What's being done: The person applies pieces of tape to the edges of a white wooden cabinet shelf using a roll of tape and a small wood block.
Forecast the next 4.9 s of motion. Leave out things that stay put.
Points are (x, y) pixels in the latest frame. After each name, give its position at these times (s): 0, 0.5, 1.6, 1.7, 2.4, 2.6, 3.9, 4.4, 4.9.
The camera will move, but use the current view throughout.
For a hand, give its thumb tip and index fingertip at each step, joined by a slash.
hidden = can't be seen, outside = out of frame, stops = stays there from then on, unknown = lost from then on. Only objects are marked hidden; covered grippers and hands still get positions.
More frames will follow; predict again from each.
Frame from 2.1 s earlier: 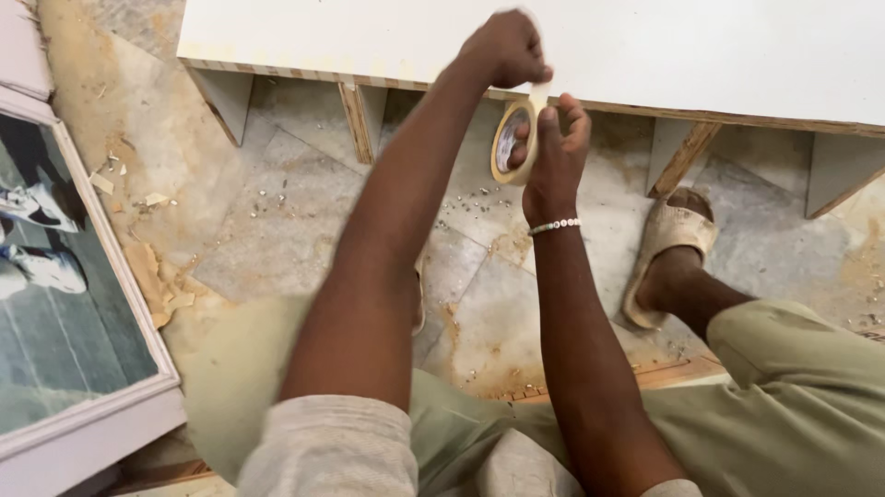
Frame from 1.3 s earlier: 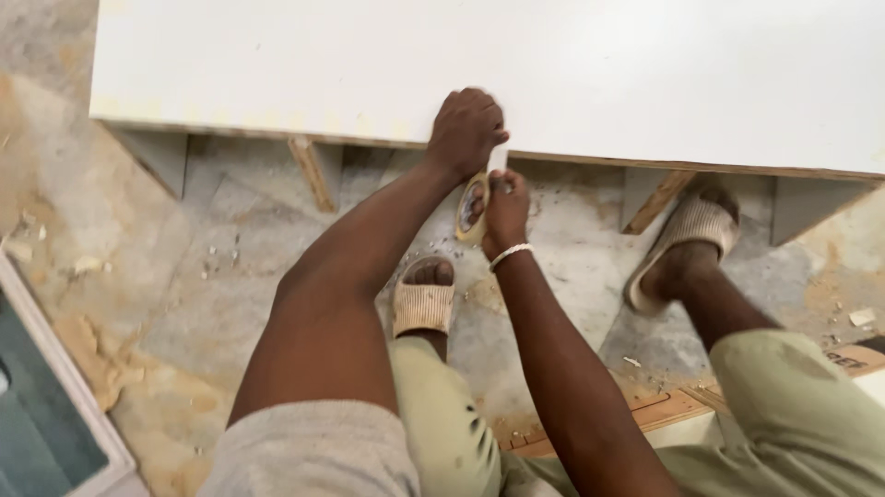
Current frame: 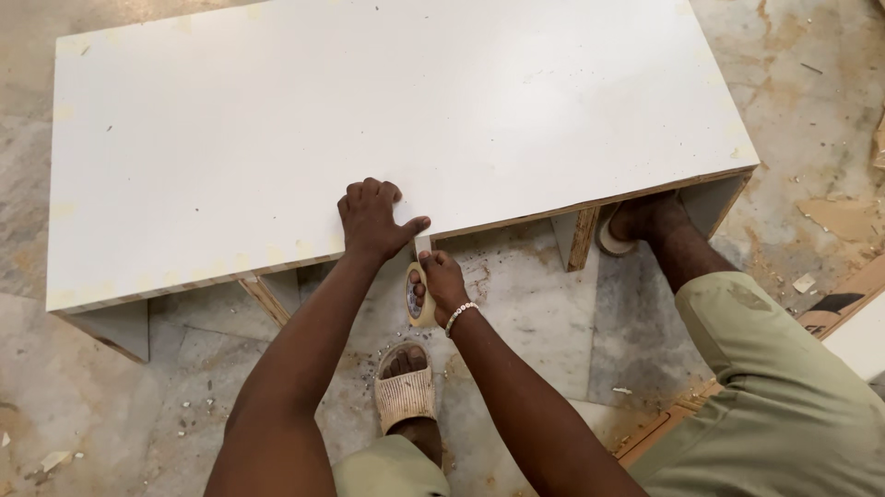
roll of cream masking tape: (419, 294) (414, 292) (422, 305) (415, 279) (465, 294) (449, 282) (451, 306) stops
left hand: (425, 224)/(395, 203) (431, 242)/(420, 214) (434, 240)/(433, 196) (437, 235)/(434, 191) (443, 219)/(423, 202) (446, 259)/(429, 245) (444, 238)/(410, 208) (452, 259)/(443, 224) (452, 261)/(447, 221)
right hand: (422, 250)/(420, 261) (419, 249)/(415, 258) (423, 248)/(423, 257) (411, 265)/(413, 269) (460, 293)/(493, 260) (444, 282)/(486, 245) (443, 265)/(442, 275) stops

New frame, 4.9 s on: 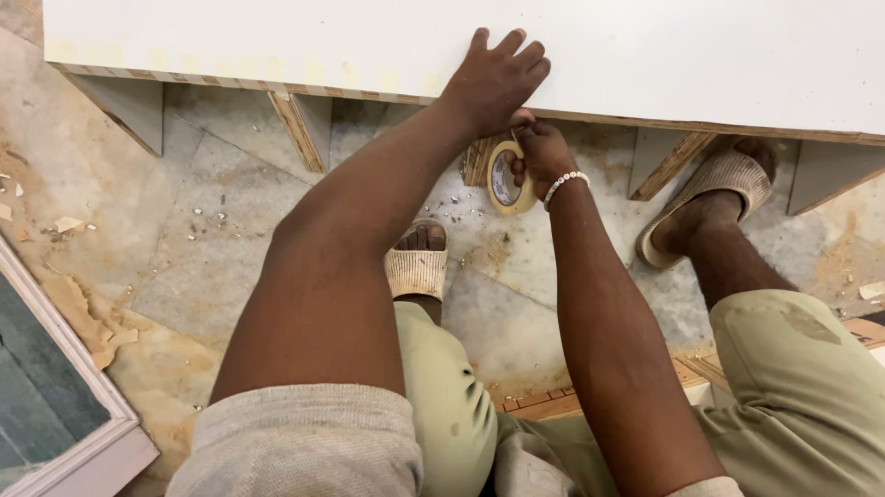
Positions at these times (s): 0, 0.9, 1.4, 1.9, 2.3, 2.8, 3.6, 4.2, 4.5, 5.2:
roll of cream masking tape: (510, 177) (548, 198) (540, 164) (520, 179) (520, 173) (525, 170) (560, 209) (583, 234) (549, 202) (545, 188)
left hand: (529, 120)/(543, 63) (532, 79)/(546, 59) (565, 124)/(542, 112) (563, 96)/(544, 81) (567, 100)/(548, 78) (568, 113)/(560, 76) (564, 124)/(596, 74) (559, 97)/(597, 65) (503, 107)/(546, 72) (569, 140)/(548, 131)
right hand: (516, 121)/(509, 131) (551, 176)/(562, 173) (548, 142)/(597, 105) (545, 139)/(549, 137) (542, 131)/(537, 138) (543, 123)/(532, 133) (543, 148)/(549, 147) (578, 217)/(597, 210) (533, 213)/(562, 185) (553, 175)/(587, 141)

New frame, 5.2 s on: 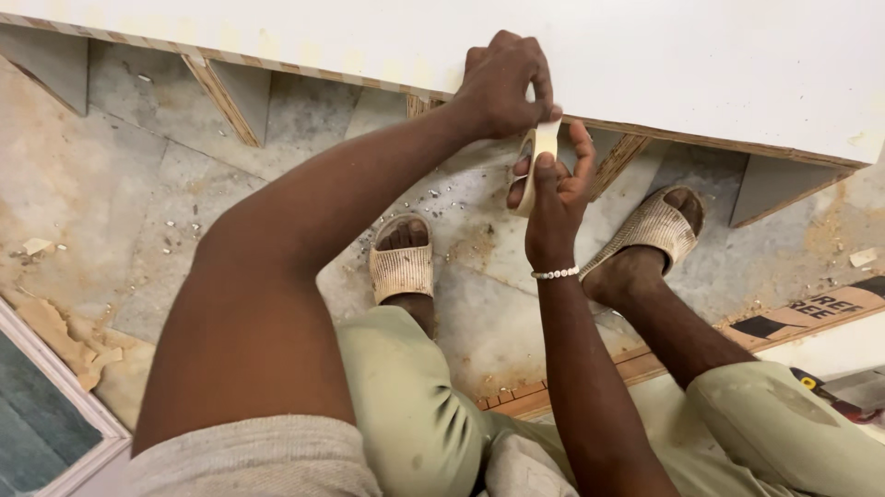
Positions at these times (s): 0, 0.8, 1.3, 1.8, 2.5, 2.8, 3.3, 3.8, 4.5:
roll of cream masking tape: (534, 170) (506, 177) (510, 169) (510, 172) (505, 179) (516, 177) (536, 173) (560, 172) (540, 173)
left hand: (555, 122)/(535, 114) (557, 108)/(537, 99) (554, 108)/(534, 51) (559, 121)/(559, 74) (556, 118)/(582, 72) (555, 119)/(586, 71) (553, 88)/(589, 56) (563, 117)/(560, 87) (587, 114)/(575, 106)
right hand: (542, 156)/(573, 122) (534, 138)/(535, 141) (533, 125)/(525, 130) (533, 124)/(521, 138) (529, 134)/(522, 134) (542, 136)/(539, 136) (529, 162)/(527, 166) (554, 172)/(623, 138) (581, 144)/(581, 138)

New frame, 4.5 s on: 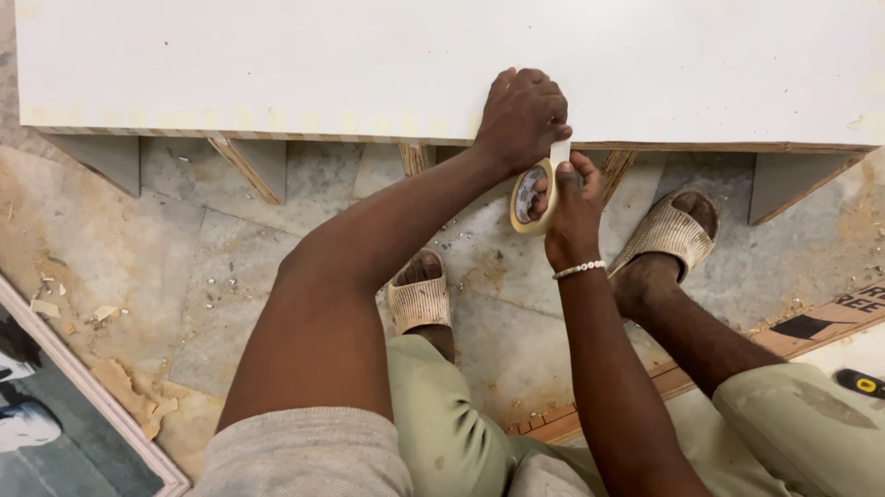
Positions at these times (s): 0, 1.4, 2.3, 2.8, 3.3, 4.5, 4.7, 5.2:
roll of cream masking tape: (534, 196) (537, 191) (531, 196) (543, 192) (578, 190) (551, 185) (551, 183) (555, 176)
left hand: (568, 134)/(555, 129) (575, 133)/(556, 92) (578, 149)/(604, 99) (572, 131)/(603, 98) (586, 164)/(587, 123) (588, 109)/(578, 104) (585, 106)/(563, 91) (596, 110)/(549, 79)
right hand: (566, 163)/(568, 156) (557, 152)/(542, 163) (551, 162)/(551, 156) (547, 184)/(542, 189) (572, 189)/(641, 151) (580, 142)/(571, 149) (575, 139)/(565, 152) (575, 136)/(566, 151)

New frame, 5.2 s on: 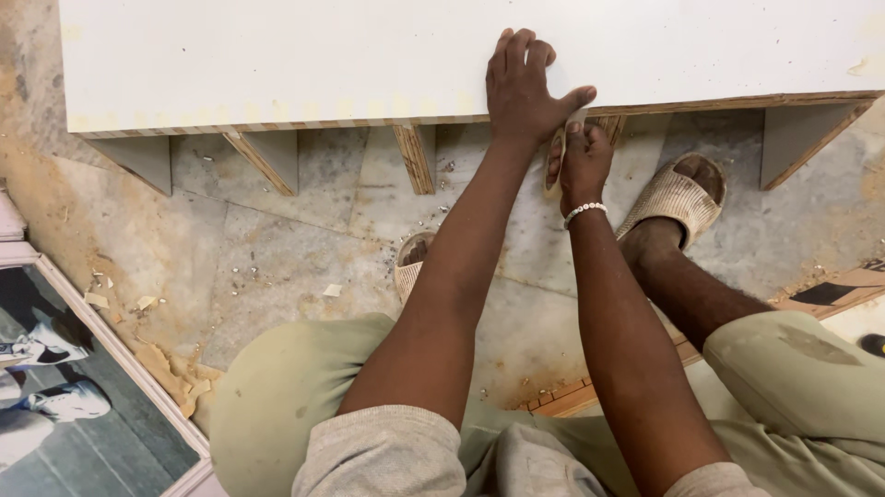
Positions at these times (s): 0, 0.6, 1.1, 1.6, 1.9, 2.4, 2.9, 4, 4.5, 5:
roll of cream masking tape: (555, 160) hidden hidden (533, 197) (593, 180) (597, 160) (591, 161) (561, 193) stops
left hand: (594, 91)/(546, 61) (561, 103)/(565, 52) (557, 113)/(558, 66) (559, 91)/(566, 56) (569, 93)/(581, 55) (563, 54)/(565, 48) (611, 114)/(594, 114) (597, 92)/(575, 73) (611, 96)/(578, 70) (600, 132)/(586, 68)
right hand: (575, 119)/(565, 134) (559, 113)/(550, 116) (545, 121)/(544, 130) (549, 168)/(551, 175) (611, 144)/(617, 140) (587, 153)/(646, 132) (603, 143)/(649, 115) (582, 137)/(581, 148) stops

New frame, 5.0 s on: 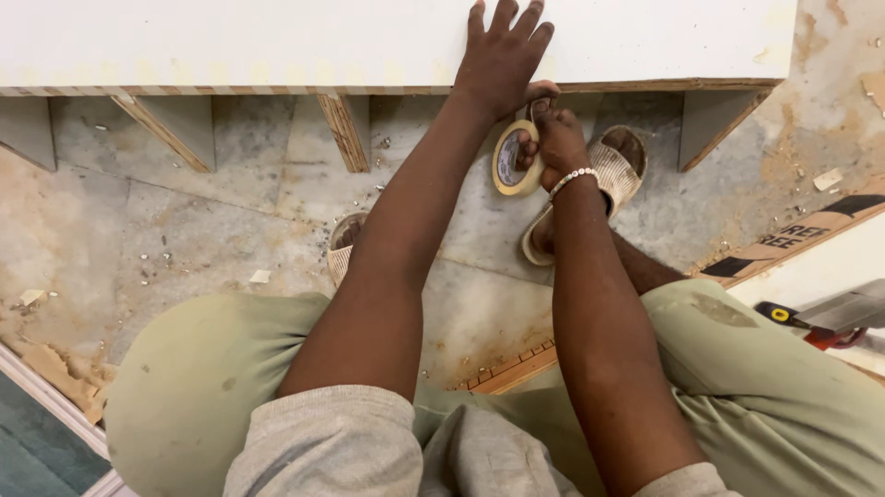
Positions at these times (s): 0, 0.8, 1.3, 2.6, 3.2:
roll of cream masking tape: (517, 157) (524, 156) (522, 155) (579, 189) (567, 174)
left hand: (557, 91)/(545, 23) (558, 83)/(555, 17) (557, 91)/(559, 20) stops
right hand: (540, 95)/(541, 112) (537, 107)/(536, 114) (538, 104)/(535, 115) (597, 140)/(602, 141) (587, 143)/(601, 138)

